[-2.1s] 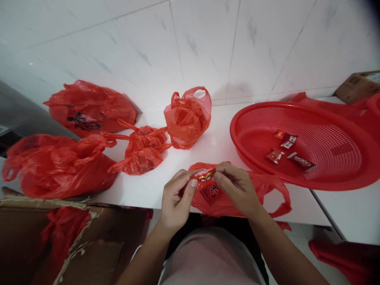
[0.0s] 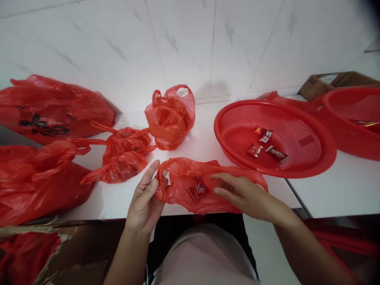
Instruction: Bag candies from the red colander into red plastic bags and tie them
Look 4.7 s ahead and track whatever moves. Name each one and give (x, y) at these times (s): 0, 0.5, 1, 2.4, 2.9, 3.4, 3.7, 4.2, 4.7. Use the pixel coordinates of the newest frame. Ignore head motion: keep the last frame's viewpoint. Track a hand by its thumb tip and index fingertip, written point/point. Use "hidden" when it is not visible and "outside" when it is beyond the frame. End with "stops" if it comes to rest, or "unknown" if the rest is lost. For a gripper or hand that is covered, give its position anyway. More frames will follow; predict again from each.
red plastic bag: (202, 186) (202, 188) (202, 189) (203, 191) (201, 189) (200, 189) (196, 189) (193, 187) (190, 181)
red and white candy packets: (266, 151) (260, 149) (266, 144) (200, 189) (200, 189) (200, 189) (200, 189) (200, 189) (191, 182)
red and orange candy packet: (263, 134) (263, 134) (263, 134) (263, 134) (261, 128) (260, 122) (208, 173) (187, 169) hidden
left hand: (158, 178)/(156, 163) (158, 186)/(153, 168) (161, 190)/(152, 170) (166, 189)/(155, 163) (165, 189)/(155, 164) (166, 188)/(154, 164) (170, 186)/(152, 159) (157, 191)/(146, 169) (114, 186)/(112, 184)
right hand: (217, 191)/(210, 184) (260, 155)/(259, 137) (263, 147)/(265, 140) unknown

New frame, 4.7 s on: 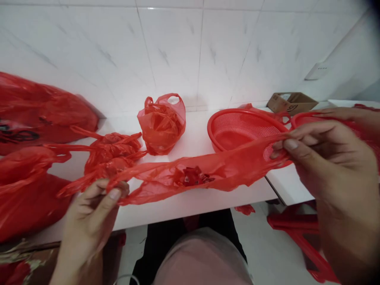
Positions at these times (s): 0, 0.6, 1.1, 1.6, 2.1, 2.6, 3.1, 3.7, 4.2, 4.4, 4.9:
red plastic bag: (193, 176) (177, 206) (166, 187) (169, 192) (184, 191) (181, 175) (182, 176) (186, 167) (188, 168) (186, 175) (184, 176)
left hand: (117, 187)/(113, 187) (86, 165)/(106, 157) (176, 151)/(176, 170) (181, 176)/(190, 177) (171, 166)/(184, 159) (146, 174)/(153, 179) (167, 165)/(169, 169) (175, 157)/(172, 157) (175, 160)/(175, 158) (170, 162)/(173, 164) (154, 161)/(156, 166)
right hand: (267, 152)/(268, 147) (250, 129)/(249, 110) (165, 156)/(161, 138) (199, 189)/(191, 177) (182, 162)/(178, 168) (207, 153)/(206, 162) (196, 165)/(199, 166) (200, 158)/(200, 157) (200, 159)/(202, 159) (200, 163)/(206, 164) (207, 157)/(212, 164)

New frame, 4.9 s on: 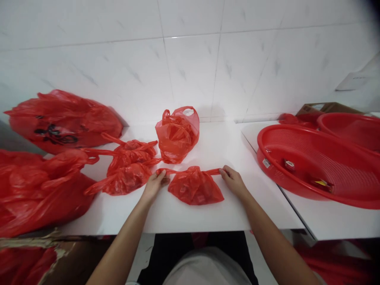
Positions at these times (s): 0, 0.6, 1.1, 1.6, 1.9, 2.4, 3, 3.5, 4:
red plastic bag: (195, 187) (172, 198) (122, 201) (126, 177) (128, 166) (127, 168) stops
red plastic bag: hidden hidden hidden hidden hidden hidden (228, 130) (209, 176) (207, 177)
red bag stuffed with spare bags: (178, 135) (178, 135) (178, 135) (178, 135) (178, 135) (178, 135) (190, 129) (195, 127) (195, 127)
left hand: (168, 169)/(168, 174) (173, 187)/(176, 182) (115, 198)/(114, 190) (144, 188)/(129, 177) (144, 173)/(130, 165) (172, 177)/(160, 161) (195, 141)/(189, 128) (186, 174)/(188, 181) (191, 184)/(183, 167)
right hand: (219, 170)/(225, 177) (222, 168)/(222, 164) (219, 172)/(219, 168) (217, 174)/(215, 173) (211, 163)/(209, 164) (181, 147)/(179, 144) (250, 116)/(237, 124) (229, 159)/(226, 167) (224, 169)/(225, 172)

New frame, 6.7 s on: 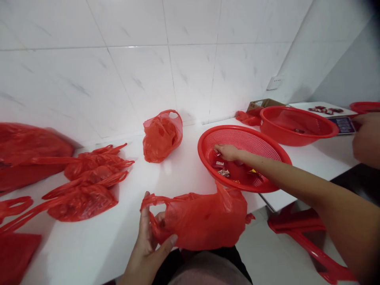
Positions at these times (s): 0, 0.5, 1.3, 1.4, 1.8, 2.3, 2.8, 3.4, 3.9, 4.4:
red plastic bag: (202, 220) (182, 211) (180, 218) (189, 215) (189, 213) (184, 215) (177, 216) (175, 210) (180, 207) (177, 211)
red candy packet with white dots: (217, 152) (191, 217) (193, 208) (197, 203) stops
dark red candy packet with white label: (219, 165) (219, 165) (219, 165) (219, 165) (211, 172) (193, 188) (190, 199) (193, 173) (195, 167) (190, 201)
small red and white candy packet: (224, 173) (224, 173) (224, 173) (224, 173) (217, 180) (201, 196) (183, 205) stops
left hand: (176, 228)/(146, 199) (169, 220)/(137, 195) (157, 223)/(118, 208) (162, 222)/(127, 204) (161, 226)/(139, 203) (163, 221)/(136, 198) (164, 219)/(122, 198) (154, 216)/(105, 203) (154, 230)/(156, 225) (162, 221)/(127, 197)
right hand: (220, 153)/(219, 152) (197, 228)/(191, 222) (209, 215)/(196, 194) (215, 170)/(209, 162) (223, 175)/(216, 170) (212, 194)/(200, 181) (204, 215)/(191, 208) (202, 198)/(193, 185) (206, 179)/(200, 176) (203, 201)/(199, 205)

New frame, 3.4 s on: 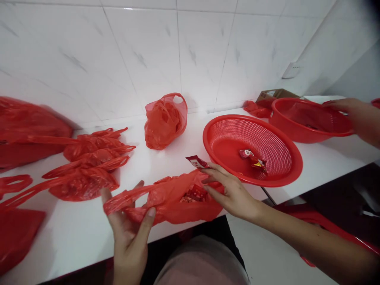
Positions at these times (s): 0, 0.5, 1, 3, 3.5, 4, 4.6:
red plastic bag: (178, 199) (183, 196) (180, 200) (195, 208) (196, 210) (181, 205) (179, 206)
red candy packet with white dots: (205, 195) (205, 195) (205, 195) (205, 195) (205, 195) (205, 195) (194, 201)
dark red candy packet with white label: (197, 162) (200, 155) (194, 190) (196, 197) stops
red, yellow and white candy packets: (253, 159) (253, 159) (253, 159) (249, 150) (240, 141) (173, 197) (173, 197)
left hand: (156, 203)/(104, 187) (155, 216)/(157, 211) (164, 209)/(127, 183) (161, 213)/(148, 197) (156, 213)/(156, 217) (133, 211)/(131, 206) (128, 218)/(128, 218)
right hand: (206, 188)/(197, 174) (212, 169)/(205, 165) (208, 191)/(204, 196) (251, 153)/(248, 147) (239, 150)/(234, 142) (205, 193)/(198, 174) (219, 198)/(213, 183)

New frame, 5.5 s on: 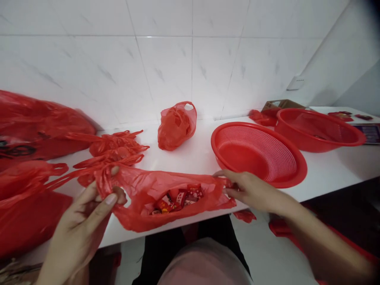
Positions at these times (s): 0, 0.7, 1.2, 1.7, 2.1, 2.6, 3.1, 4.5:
red plastic bag: (175, 199) (173, 205) (174, 190) (173, 175) (154, 192) (156, 187) (169, 191) (182, 176)
left hand: (117, 192)/(116, 185) (104, 189)/(107, 188) (95, 128)/(105, 128) (180, 165)/(181, 144) (160, 140)/(162, 159) (155, 174)/(166, 176) (144, 174)/(149, 181) (169, 167)/(166, 168)
right hand: (226, 188)/(215, 176) (238, 193)/(223, 171) (224, 91)/(225, 71) (142, 129)/(144, 120) (163, 151)/(161, 143) (167, 152)/(158, 150) (182, 160)/(185, 170) (190, 161)/(189, 161)

